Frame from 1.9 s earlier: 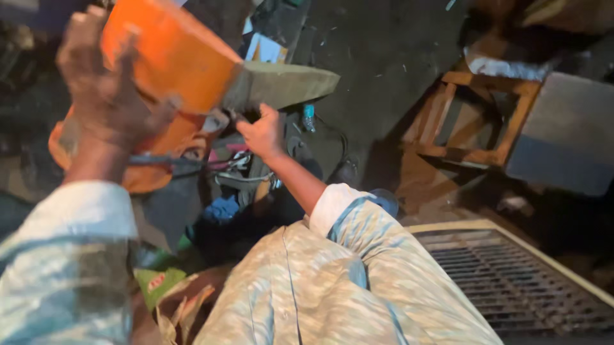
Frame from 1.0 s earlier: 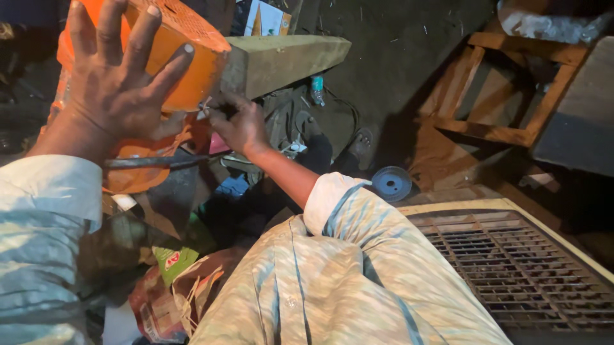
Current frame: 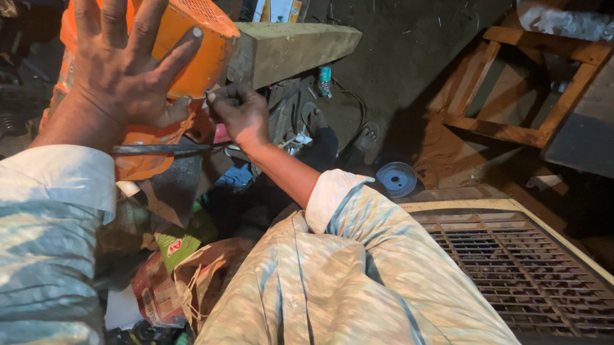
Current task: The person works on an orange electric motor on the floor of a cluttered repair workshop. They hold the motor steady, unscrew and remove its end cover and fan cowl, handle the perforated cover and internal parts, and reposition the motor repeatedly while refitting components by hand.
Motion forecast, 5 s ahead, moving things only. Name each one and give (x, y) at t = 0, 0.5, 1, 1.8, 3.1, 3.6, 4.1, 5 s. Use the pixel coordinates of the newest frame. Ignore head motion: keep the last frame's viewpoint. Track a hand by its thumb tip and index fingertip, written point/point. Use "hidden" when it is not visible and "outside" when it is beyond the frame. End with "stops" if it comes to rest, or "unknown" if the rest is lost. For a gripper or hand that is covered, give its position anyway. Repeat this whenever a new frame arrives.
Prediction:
orange electric motor: (142, 79) (143, 81) (137, 82) (137, 81) (118, 101) (126, 103) stops
small metal bolt: (208, 97) (208, 98) (208, 100) (213, 95) (219, 105) (221, 108) (225, 103) (218, 110)
left hand: (185, 102)/(186, 44) (180, 101)/(182, 43) (188, 101)/(184, 43) (191, 101)/(189, 44) (211, 104)/(221, 29) (215, 106)/(224, 35) (208, 109)/(217, 36) (210, 109)/(217, 37)
right hand: (207, 88)/(209, 91) (211, 93)/(217, 93) (211, 98)/(213, 88) (226, 86)/(232, 88) (221, 106)/(221, 98) (220, 92)/(226, 90) (224, 84)/(229, 105) (221, 105)/(227, 101)

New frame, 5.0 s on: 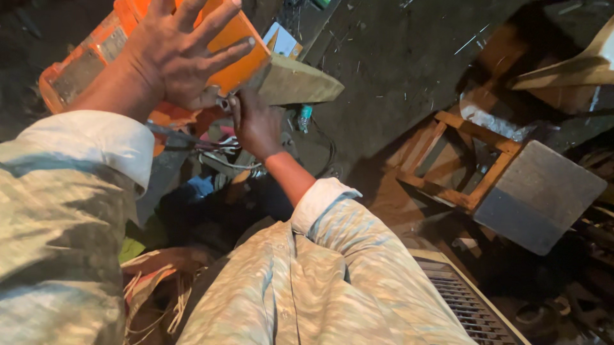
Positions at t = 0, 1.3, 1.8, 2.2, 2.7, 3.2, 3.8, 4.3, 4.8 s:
orange electric motor: (153, 69) (149, 55) (148, 57) (156, 56) (172, 46) (172, 52) hidden hidden (226, 75)
long wooden beam: (299, 82) (299, 82) (299, 82) (299, 82) (312, 70) (316, 100) (344, 115) (408, 127) (410, 88)
left hand: (230, 98)/(262, 37) (221, 91)/(262, 40) (225, 94)/(264, 40) (224, 92)/(258, 45) (219, 94)/(247, 51) (219, 100)/(245, 56) unknown
right hand: (230, 99)/(235, 98) (230, 100)/(237, 97) (227, 103)/(237, 99) (249, 88)/(242, 110) (261, 58)/(272, 31) (310, 104)/(339, 81) (326, 140)/(367, 128) (432, 115)/(458, 116) (416, 188)/(438, 189)

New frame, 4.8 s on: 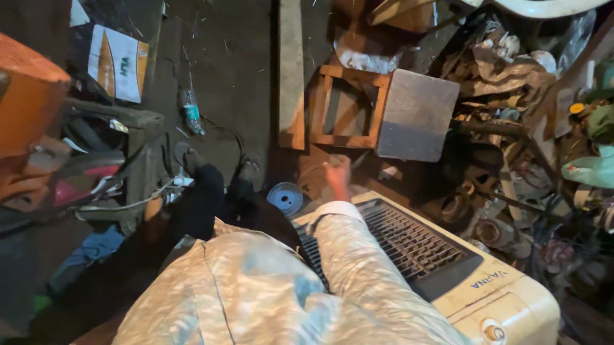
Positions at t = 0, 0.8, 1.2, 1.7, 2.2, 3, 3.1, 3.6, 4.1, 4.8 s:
orange electric motor: (24, 125) outside outside outside outside outside outside outside outside outside
left hand: (64, 150)/(76, 89) (29, 135)/(36, 60) (16, 119)/(16, 47) outside unknown
right hand: (320, 153)/(339, 145) (53, 128)/(65, 128) (59, 113)/(61, 125) (80, 113)/(70, 124) (75, 118)/(72, 121) (74, 102)/(66, 111) (70, 102)/(61, 113) (74, 101)/(63, 108) (75, 101)/(58, 111) (64, 100)/(60, 114)

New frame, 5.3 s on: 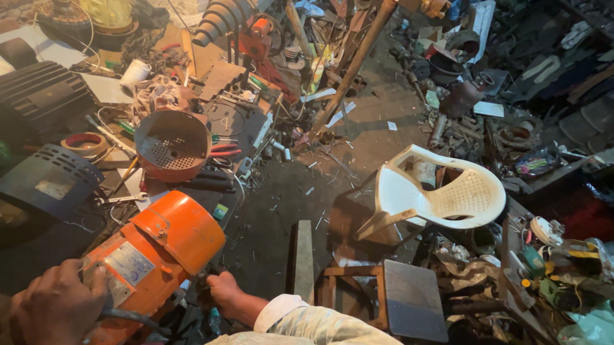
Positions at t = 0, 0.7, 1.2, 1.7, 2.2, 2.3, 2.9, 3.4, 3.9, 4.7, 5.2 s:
orange electric motor: (144, 264) (144, 261) (147, 266) (144, 266) (135, 269) (131, 272) (131, 272) (131, 272) (131, 272) (134, 261) (129, 299)
left hand: (98, 271)/(73, 271) (101, 269)/(78, 273) (103, 270)/(80, 270) (106, 271)/(83, 271) outside/(7, 314) outside outside outside outside (101, 236)/(53, 236) (79, 280)/(55, 296)
right hand: (201, 276)/(195, 283) (201, 276)/(194, 282) (202, 272)/(196, 281) (208, 277)/(199, 283) (208, 270)/(207, 274) (208, 269)/(207, 272) (209, 268)/(207, 270) (207, 270)/(201, 277) (204, 269)/(200, 276) (235, 176)/(237, 176) (203, 115)/(206, 115)

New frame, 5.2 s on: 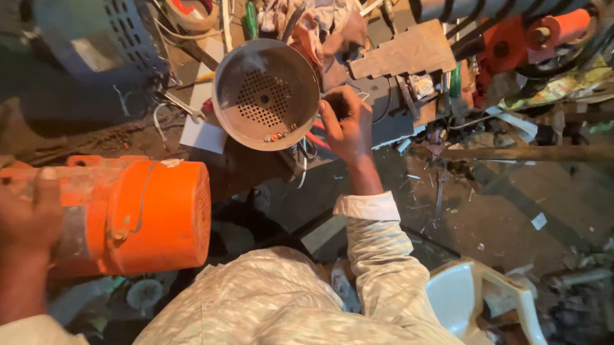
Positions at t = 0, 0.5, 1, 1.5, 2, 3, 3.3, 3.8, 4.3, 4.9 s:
small metal bolt: hidden hidden hidden hidden (153, 151) (157, 165) (153, 164) (148, 157) stops
left hand: (51, 177)/(26, 170) (50, 187)/(31, 180) (51, 186)/(26, 181) (56, 186)/(25, 187) (56, 191)/(29, 182) (55, 179)/(30, 187) (56, 188)/(34, 189) (58, 194)/(33, 191) (57, 192)/(29, 186) (57, 199)/(31, 189)
right hand: (322, 102)/(326, 104) (275, 126)/(282, 126) (284, 120)/(292, 121) (196, 144)/(192, 140) (160, 150)/(154, 148) (160, 161)/(155, 166) (156, 156)/(156, 164) (157, 151)/(152, 154) stops

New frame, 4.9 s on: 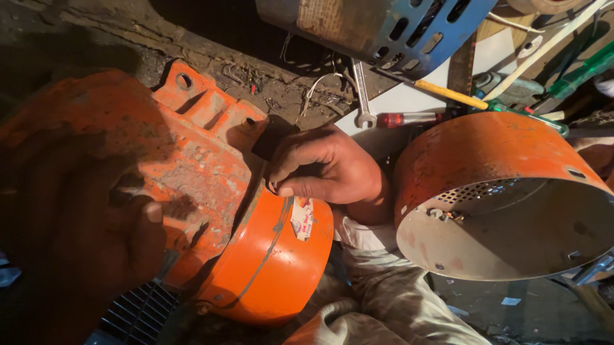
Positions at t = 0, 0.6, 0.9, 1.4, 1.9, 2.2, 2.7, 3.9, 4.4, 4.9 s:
orange electric motor: (180, 192) (179, 194) (178, 193) (177, 195) (177, 193) (177, 194) (176, 193) (175, 190) (170, 198) (165, 213)
left hand: (144, 202)/(116, 165) (147, 202)/(118, 165) (147, 202)/(119, 163) (139, 202)/(116, 164) (137, 201)/(117, 165) (138, 203)/(120, 164) (139, 203)/(120, 159) (143, 206)/(124, 163) (151, 202)/(124, 155) (149, 174)/(128, 146)
right hand: (284, 192)/(280, 184) (266, 189)/(287, 184) (258, 186)/(285, 184) (274, 184)/(287, 181) (276, 193)/(282, 184) (282, 189)/(279, 181) (279, 192)/(281, 181) (282, 190)/(282, 183) (276, 183)/(290, 172) (287, 142)/(299, 146)

